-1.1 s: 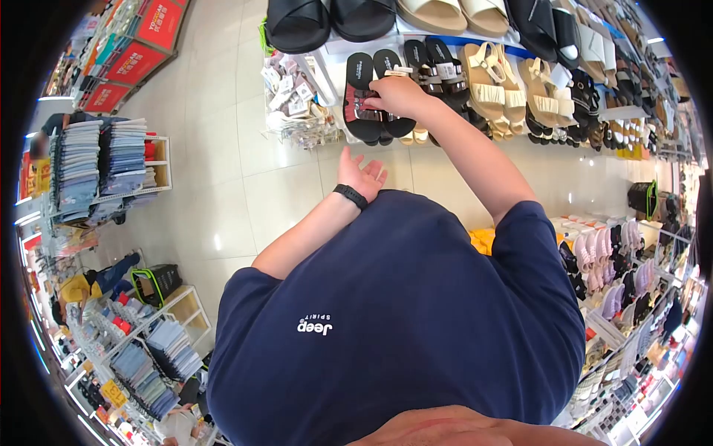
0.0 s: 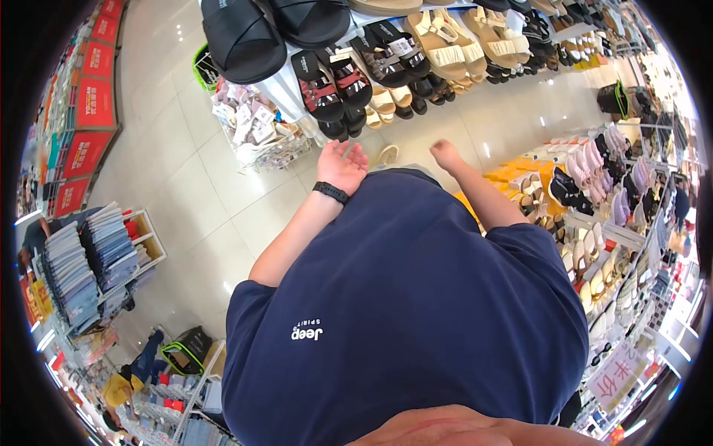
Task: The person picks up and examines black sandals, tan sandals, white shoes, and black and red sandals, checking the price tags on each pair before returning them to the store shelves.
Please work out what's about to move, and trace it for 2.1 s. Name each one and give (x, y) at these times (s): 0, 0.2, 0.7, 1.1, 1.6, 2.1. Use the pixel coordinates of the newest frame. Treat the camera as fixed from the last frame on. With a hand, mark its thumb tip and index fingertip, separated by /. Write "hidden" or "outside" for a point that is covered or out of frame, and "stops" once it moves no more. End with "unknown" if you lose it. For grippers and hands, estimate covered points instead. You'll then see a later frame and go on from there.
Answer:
left hand: (337, 141)/(347, 143) (353, 138)/(359, 142) (394, 136)/(397, 142) (408, 137)/(410, 143) (441, 125)/(440, 128) (500, 125)/(497, 127)
right hand: (431, 150)/(434, 149) (450, 186)/(454, 185) (451, 194)/(451, 194) (461, 200)/(461, 201) (474, 163)/(472, 164) (511, 162)/(509, 162)

